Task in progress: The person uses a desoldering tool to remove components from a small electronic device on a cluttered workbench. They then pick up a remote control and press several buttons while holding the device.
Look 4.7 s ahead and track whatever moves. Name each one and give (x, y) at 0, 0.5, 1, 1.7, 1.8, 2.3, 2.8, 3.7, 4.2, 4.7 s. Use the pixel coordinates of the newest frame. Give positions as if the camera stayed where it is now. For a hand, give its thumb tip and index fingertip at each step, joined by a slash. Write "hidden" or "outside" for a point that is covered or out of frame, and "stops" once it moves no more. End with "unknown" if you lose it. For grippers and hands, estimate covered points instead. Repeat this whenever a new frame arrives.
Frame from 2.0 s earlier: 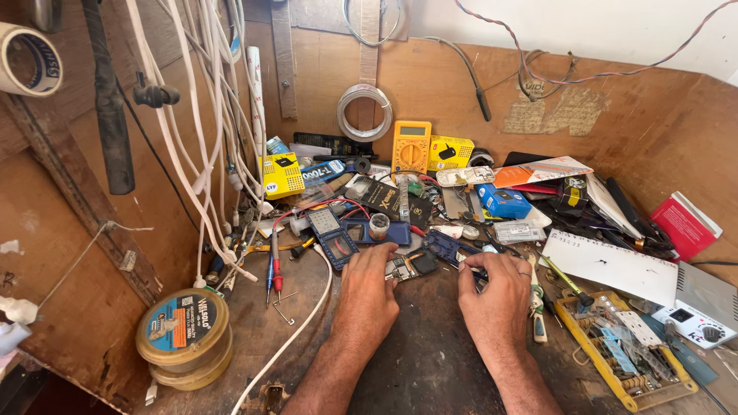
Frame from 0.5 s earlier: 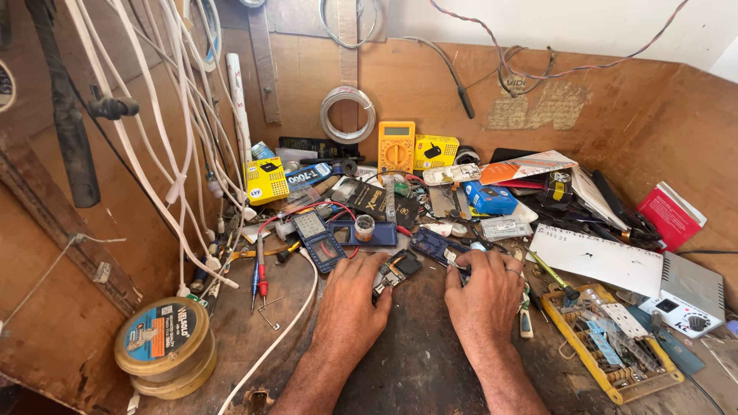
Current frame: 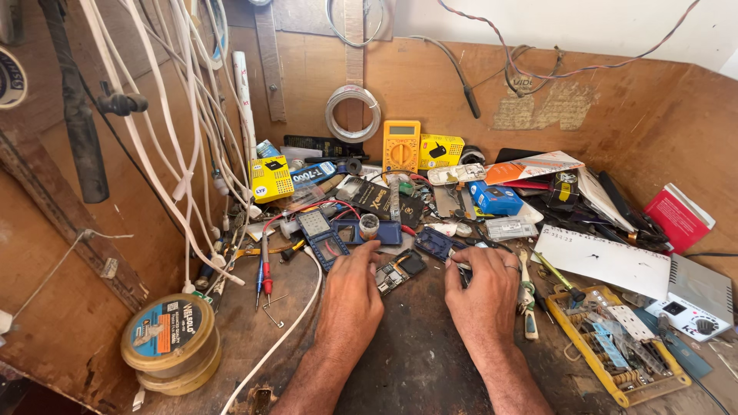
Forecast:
dark blue phone housing frame: (436, 243) (436, 243) (436, 243) (438, 239) (441, 235) (451, 235) (436, 239) (365, 249) (358, 245) (360, 251)
left hand: (371, 269)/(374, 244) (391, 288)/(380, 249) (395, 292)/(381, 256) (391, 273)/(382, 251) (390, 269)/(383, 249) (389, 262)/(388, 245) (423, 232)/(419, 223) (380, 269)/(368, 238) (369, 260)/(356, 225) (379, 274)/(387, 253)
right hand: (451, 266)/(458, 261) (446, 266)/(451, 262) (442, 266)/(450, 256) (449, 237)/(452, 231) (455, 232)/(458, 226) (472, 226)/(468, 227) (442, 256)/(458, 235) (435, 266)/(441, 262) (417, 260)/(420, 249) (410, 257)/(412, 254)

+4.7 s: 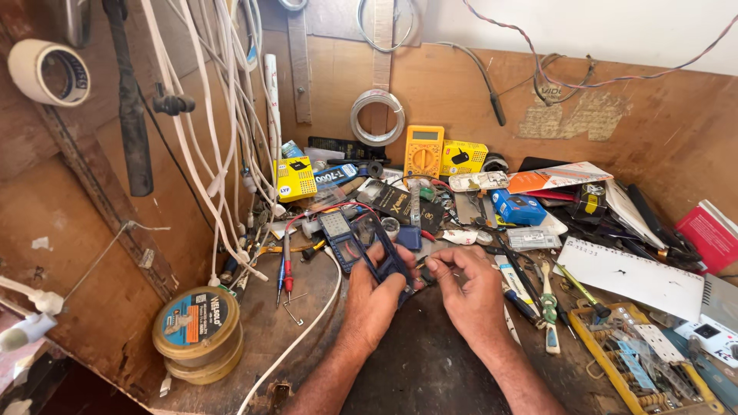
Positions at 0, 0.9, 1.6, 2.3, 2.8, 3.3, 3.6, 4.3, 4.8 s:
dark blue phone housing frame: (382, 254) (365, 242) (354, 238) (332, 199) (359, 237) (358, 239) (367, 243) (352, 241) (353, 239)
left hand: (401, 278)/(409, 257) (401, 255)/(385, 246) (399, 256)/(380, 246) (386, 223)/(366, 213) (402, 254)/(386, 248) (401, 256)/(384, 247) (409, 258)/(389, 251) (398, 253)/(379, 246) (400, 254)/(380, 244)
right hand: (432, 262)/(435, 260) (436, 248)/(431, 248) (421, 268)/(420, 255) (427, 259)/(426, 252) (429, 262)/(425, 250) (420, 265)/(422, 259) (421, 259)/(422, 259) (427, 259)/(427, 255) (423, 262)/(420, 252)

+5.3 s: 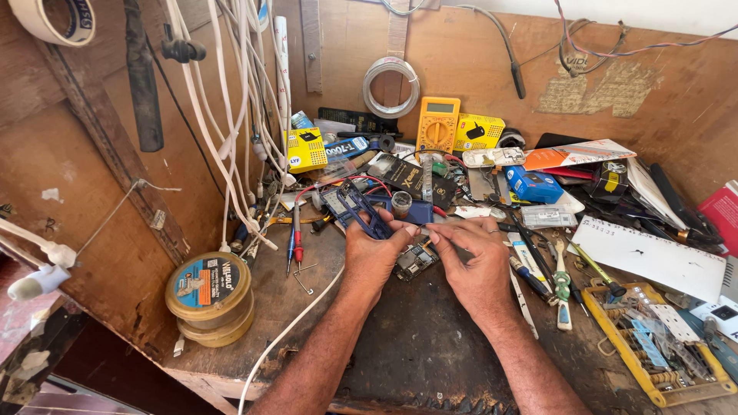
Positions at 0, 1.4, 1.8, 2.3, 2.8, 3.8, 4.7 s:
dark blue phone housing frame: (363, 212) (384, 217) (386, 216) (380, 216) (392, 219) stops
left hand: (410, 230)/(389, 218) (420, 237)/(402, 226) stops
right hand: (434, 236)/(431, 225) (433, 232)/(438, 233) (437, 234)/(441, 240) (442, 231)/(445, 228) (434, 236)/(439, 240) (445, 236)/(451, 232) (436, 243)/(439, 245)

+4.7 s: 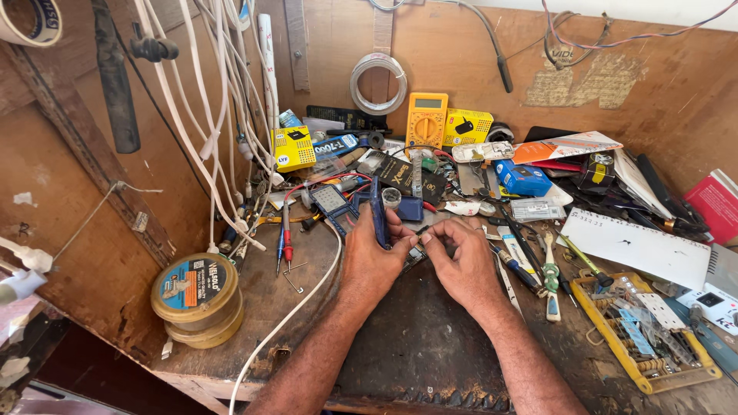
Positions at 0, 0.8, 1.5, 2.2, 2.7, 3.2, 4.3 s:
dark blue phone housing frame: (378, 213) (364, 210) (390, 216) (421, 223) (425, 225) (422, 227) (577, 218)
phone circuit board with black end: (416, 254) (414, 253) (442, 244) stops
left hand: (412, 236)/(394, 221) (395, 229)/(377, 217) (410, 240)/(396, 225) (420, 245)/(410, 223) (422, 245)/(417, 227) (418, 249)/(413, 227) (607, 247)/(590, 219)
right hand: (426, 238)/(429, 240) (416, 262)/(416, 224) (465, 224)/(469, 207) (460, 224)/(468, 216) (460, 226)/(468, 217) (459, 226)/(468, 217) outside

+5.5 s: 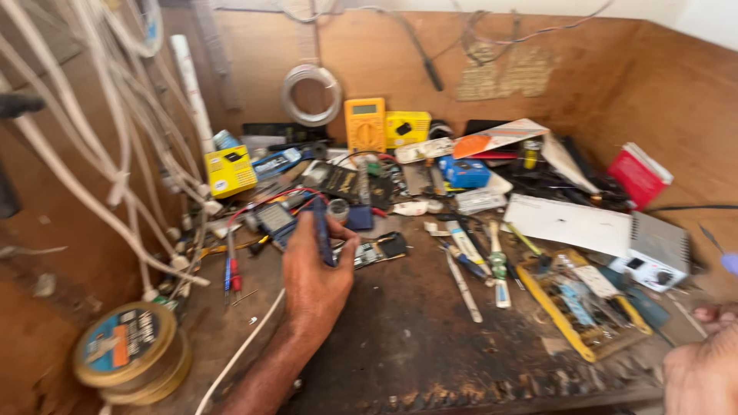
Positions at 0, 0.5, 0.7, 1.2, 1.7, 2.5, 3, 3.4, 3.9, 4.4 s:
dark blue phone housing frame: (323, 231) (329, 239) (334, 236) (342, 239) (349, 243) stops
purple-handled soldering iron: hidden (414, 227) (412, 230) (416, 243) (407, 248) (415, 258) (411, 257) stops
left hand: (356, 238)/(335, 228) (341, 252)/(321, 232) (342, 255)/(325, 234) (340, 255)/(331, 239) (341, 265)/(335, 240) stops

